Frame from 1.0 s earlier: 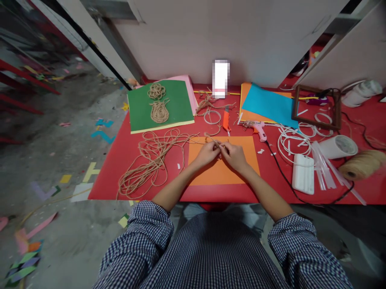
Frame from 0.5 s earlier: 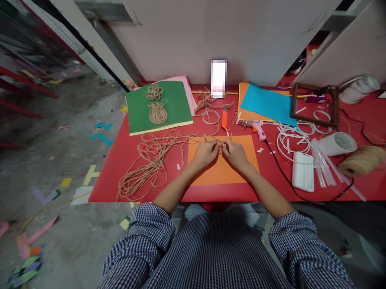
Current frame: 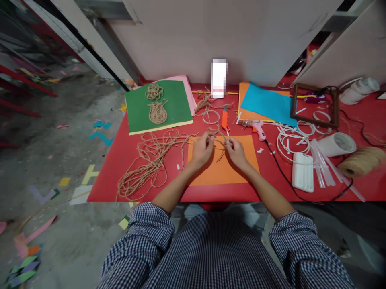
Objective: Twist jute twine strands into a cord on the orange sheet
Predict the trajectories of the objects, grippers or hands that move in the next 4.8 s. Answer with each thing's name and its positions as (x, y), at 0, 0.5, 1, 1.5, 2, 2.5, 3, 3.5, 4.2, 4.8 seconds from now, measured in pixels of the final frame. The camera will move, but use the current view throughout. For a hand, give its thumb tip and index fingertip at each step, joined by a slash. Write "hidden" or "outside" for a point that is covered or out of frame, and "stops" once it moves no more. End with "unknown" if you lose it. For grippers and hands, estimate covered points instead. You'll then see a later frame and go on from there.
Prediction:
left hand: (213, 137)/(214, 139) (219, 143)/(221, 144) (217, 141)/(221, 141) (214, 139)/(217, 140) (222, 144)/(216, 152) (220, 146)/(219, 152) (218, 145)/(217, 150) (216, 136)/(216, 144) (219, 144)/(220, 148) (216, 149)/(218, 148)
right hand: (226, 142)/(224, 146) (222, 146)/(220, 147) (218, 149)/(219, 150) unknown

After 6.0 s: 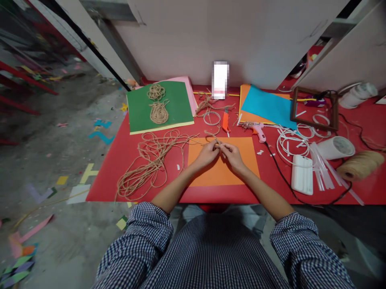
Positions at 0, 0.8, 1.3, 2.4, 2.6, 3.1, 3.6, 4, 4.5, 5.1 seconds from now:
left hand: (220, 149)/(222, 147) (216, 145)/(219, 148) (221, 144)/(221, 146) (223, 143)/(217, 154) (222, 141)/(218, 153) (223, 144)/(216, 155) (222, 145)/(219, 153) (220, 146)/(218, 153) (218, 140)/(217, 148) (220, 147)/(219, 149)
right hand: (220, 145)/(217, 149) (221, 145)/(219, 149) (220, 147)/(220, 153) (219, 149)/(220, 154) (219, 148)/(220, 152) (220, 148)/(219, 152) (221, 147)/(220, 152) (225, 144)/(226, 148) (209, 162)/(213, 165) (224, 147)/(222, 148)

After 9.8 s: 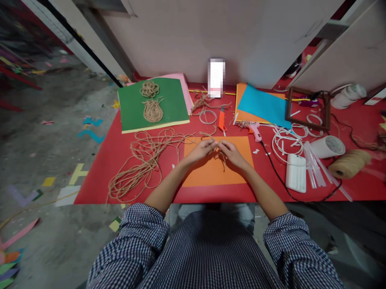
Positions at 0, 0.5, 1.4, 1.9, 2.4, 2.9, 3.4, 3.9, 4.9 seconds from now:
right hand: (219, 144)/(220, 150) (219, 143)/(221, 149) (219, 145)/(220, 149) (210, 156)/(211, 158) (219, 146)/(220, 142) (220, 144)/(218, 147) (219, 146)/(220, 152) (220, 142)/(219, 147) (219, 142)/(220, 149)

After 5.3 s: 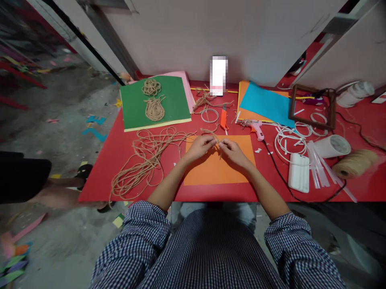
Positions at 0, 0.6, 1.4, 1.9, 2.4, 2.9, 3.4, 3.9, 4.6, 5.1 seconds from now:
left hand: (217, 141)/(212, 148) (220, 144)/(216, 151) (218, 144)/(215, 151) (216, 139)/(214, 146) (217, 139)/(214, 145) (218, 143)/(217, 149) (218, 144)/(216, 149) (217, 143)/(216, 148) (223, 148)/(220, 153) (220, 150)/(218, 149)
right hand: (219, 144)/(221, 150) (219, 147)/(220, 150) (220, 144)/(222, 148) (217, 149)/(216, 150) (221, 144)/(222, 138) (221, 145)/(220, 148) (219, 145)/(221, 151) (218, 146)/(220, 150) (221, 141)/(223, 147) (220, 146)/(219, 148)

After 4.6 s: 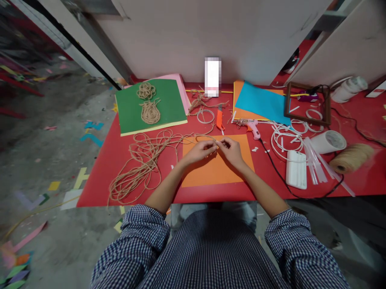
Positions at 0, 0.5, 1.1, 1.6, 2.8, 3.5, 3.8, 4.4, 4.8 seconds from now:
left hand: (219, 148)/(216, 153) (216, 150)/(215, 149) (214, 149)/(212, 151) (208, 148)/(209, 151) (215, 143)/(214, 150) (213, 147)/(212, 150) (212, 146)/(211, 149) (211, 143)/(208, 149) (212, 138)/(210, 145)
right hand: (217, 141)/(219, 147) (216, 146)/(215, 148) (216, 148)/(218, 150) (215, 147)/(216, 151) (217, 146)/(219, 149) (218, 146)/(218, 148) (218, 145)/(221, 148) (211, 152)/(210, 154) (211, 152)/(210, 155)

